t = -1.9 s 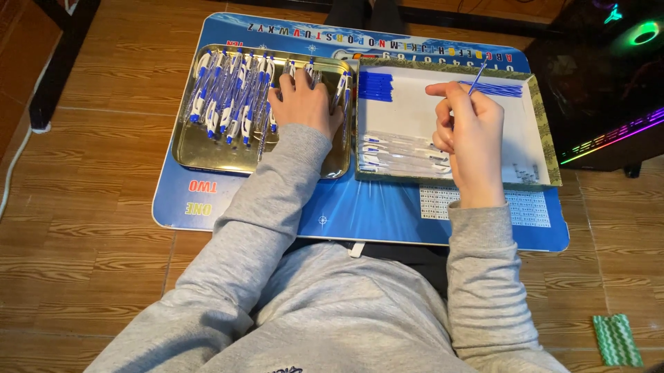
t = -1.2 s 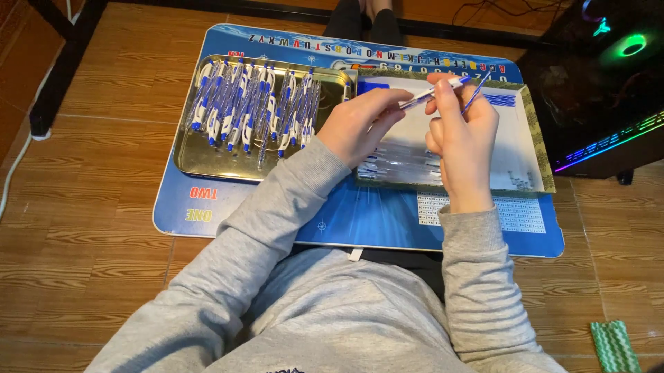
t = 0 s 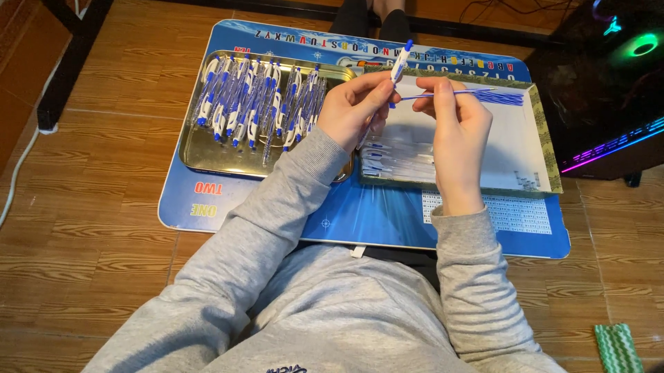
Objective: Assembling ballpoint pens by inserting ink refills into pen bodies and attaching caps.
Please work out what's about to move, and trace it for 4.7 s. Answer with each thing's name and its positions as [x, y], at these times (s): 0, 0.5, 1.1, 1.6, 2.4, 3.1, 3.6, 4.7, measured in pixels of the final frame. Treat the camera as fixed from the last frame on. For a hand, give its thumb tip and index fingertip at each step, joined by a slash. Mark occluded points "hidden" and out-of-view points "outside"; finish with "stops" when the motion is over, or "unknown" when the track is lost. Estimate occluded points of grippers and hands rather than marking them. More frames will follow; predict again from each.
blue ink refill: [436, 94] [431, 90] [430, 96] [418, 107] [429, 91] [457, 90] [458, 81] [384, 104]
clear pen body with white clip: [390, 85] [375, 90] [375, 91] [375, 93] [384, 94] [381, 93] [391, 104] [377, 94]
blue pen plunger cap: [409, 45] [373, 43] [358, 44] [351, 46] [377, 57] [395, 56] [424, 90] hidden
left hand: [390, 84]/[399, 77] [384, 85]/[384, 73] [383, 77]/[381, 75] [377, 73]/[369, 76] [392, 91]/[388, 77] [397, 93]/[388, 87] [406, 112]/[391, 100] [383, 84]/[386, 96]
right hand: [443, 81]/[418, 80] [432, 84]/[411, 80] [422, 87]/[400, 78] [406, 93]/[389, 87] [434, 86]/[408, 85] [471, 76]/[448, 77] [428, 84]/[419, 82] [380, 116]/[384, 110]

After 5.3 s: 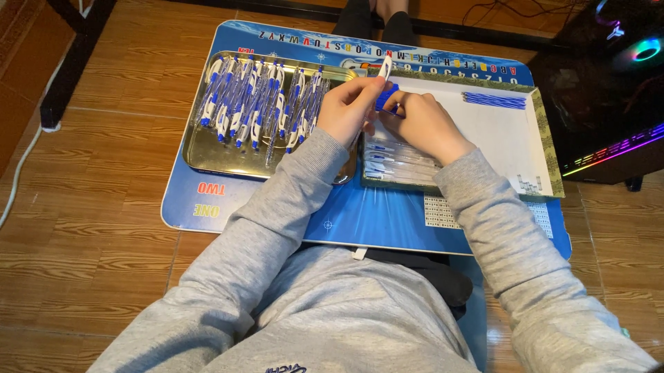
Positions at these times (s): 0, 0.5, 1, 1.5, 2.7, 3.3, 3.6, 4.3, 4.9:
blue ink refill: [391, 112] [421, 95] [448, 62] [570, 21] [409, 157] [475, 63] [564, 53] [532, 158] [419, 52]
clear pen body with white clip: [375, 93] [373, 82] [426, 60] [508, 45] [411, 174] stops
blue ink refill: hidden hidden hidden [405, 75] [389, 71] [416, 89] [408, 75] [354, 41] [387, 72]
left hand: [382, 78]/[386, 89] [360, 67]/[363, 63] [397, 99]/[398, 96] [394, 92]/[405, 94] [386, 84]/[394, 81] [404, 106]/[404, 104] [398, 94]/[399, 91] [348, 57]/[349, 59] [377, 81]/[383, 73]
right hand: [383, 118]/[387, 114] [395, 112]/[394, 82] [422, 68]/[419, 65] [537, 9]/[542, 32] [403, 175]/[399, 172] [439, 67]/[431, 67] [499, 63]/[493, 72] [522, 175]/[521, 178] [408, 65]/[400, 83]

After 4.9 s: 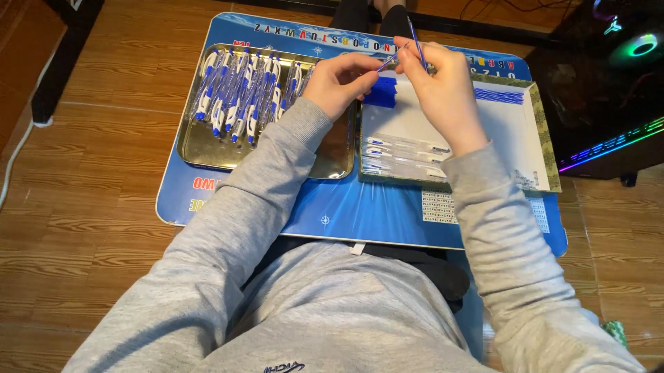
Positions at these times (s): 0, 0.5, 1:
blue ink refill: [417, 44] [510, 88] [497, 114]
blue ink refill: [385, 64] [501, 85] [487, 117]
left hand: [375, 74]/[380, 65] [368, 62]/[377, 64] [367, 62]/[375, 68]
right hand: [406, 56]/[398, 75] [497, 83]/[495, 74] [494, 122]/[495, 115]

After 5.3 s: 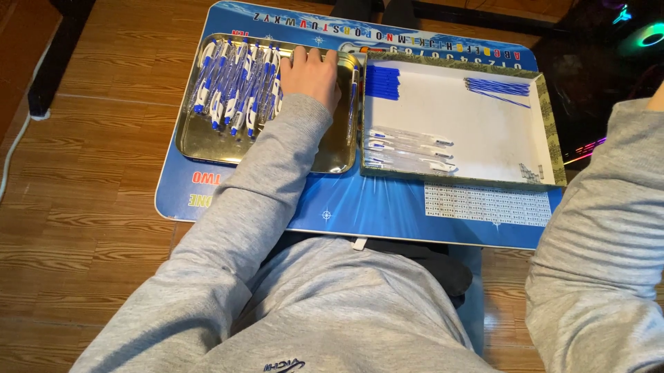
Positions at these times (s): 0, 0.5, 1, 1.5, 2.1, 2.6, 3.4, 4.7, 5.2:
blue ink refill: hidden hidden hidden [472, 19] [440, 17] [449, 36] [429, 32] [430, 21] [464, 3]
clear pen body with white clip: hidden hidden [345, 58] [376, 28] [369, 85] [370, 71] [374, 64] [371, 61] [366, 70]
blue pen plunger cap: hidden hidden [362, 112] [425, 31] [404, 32] [357, 15] [369, 8] [399, 27] [413, 12]
left hand: [334, 85]/[328, 62] [339, 92]/[341, 75] [339, 39]/[342, 7] [339, 27]/[336, 17] [381, 57]/[378, 84] [366, 42]/[371, 44] [379, 52]/[382, 47] [384, 66]/[373, 55] [380, 60]/[385, 59]

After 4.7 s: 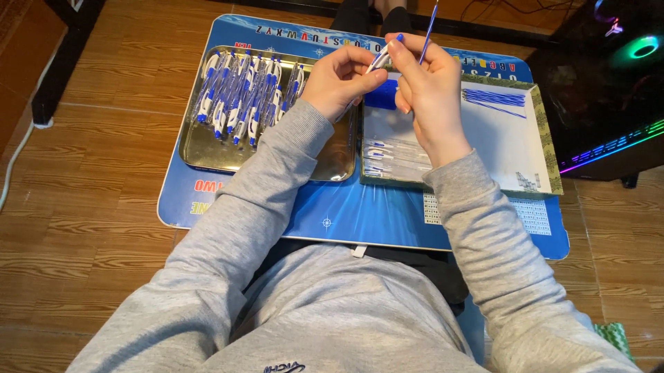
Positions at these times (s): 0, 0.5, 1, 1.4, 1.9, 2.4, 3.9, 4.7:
blue ink refill: [428, 33] [461, 16] [389, 74] [397, 63] [448, 32] [503, 57] [454, 83] [510, 133]
clear pen body with white clip: [371, 70] [367, 79] [361, 76] [364, 75] [413, 40] [473, 71] [410, 148] [410, 148]
blue pen plunger cap: [399, 38] [413, 24] [401, 68] [393, 96] stops
blue ink refill: hidden hidden hidden hidden hidden [390, 44] [392, 68] [395, 65]
left hand: [384, 75]/[374, 65] [380, 70]/[385, 68] [373, 57]/[382, 61] [366, 50]/[375, 57] [381, 72]/[386, 61] [376, 66]/[381, 64] [381, 74]/[383, 75] [382, 85]/[386, 79]
right hand: [390, 45]/[385, 40] [439, 18]/[443, 31] [383, 86]/[380, 92] [383, 69]/[377, 78] [416, 41]/[409, 32] [483, 60]/[476, 59] [427, 101]/[415, 98] [500, 142]/[497, 143]

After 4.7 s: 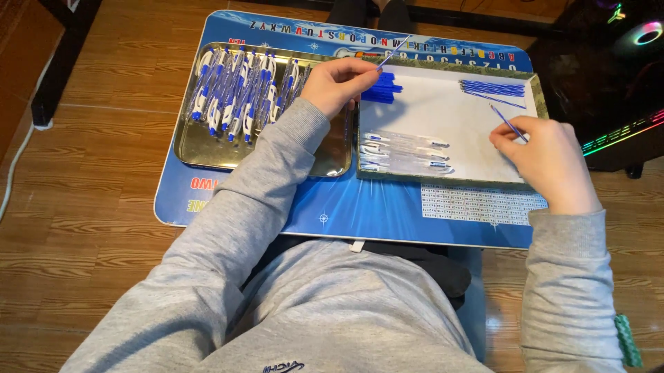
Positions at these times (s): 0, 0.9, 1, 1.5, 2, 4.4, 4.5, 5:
blue ink refill: [508, 123] [426, 47] [424, 35] [497, 101] [492, 103] hidden hidden [521, 66]
blue ink refill: [390, 56] [397, 73] [394, 67] [488, 104] [481, 117] [495, 101] [495, 101] hidden
left hand: [377, 76]/[381, 70] [384, 87]/[388, 80] [384, 85]/[388, 81] [382, 74]/[393, 77] [381, 76]/[392, 80] [344, 56]/[352, 63] [329, 66]/[328, 64] [324, 87]/[311, 74]
right hand: [498, 132]/[496, 133] [420, 59]/[412, 80] [411, 48]/[403, 65] [492, 106]/[493, 95] [485, 119]/[492, 111] outside outside [493, 78]/[478, 80]

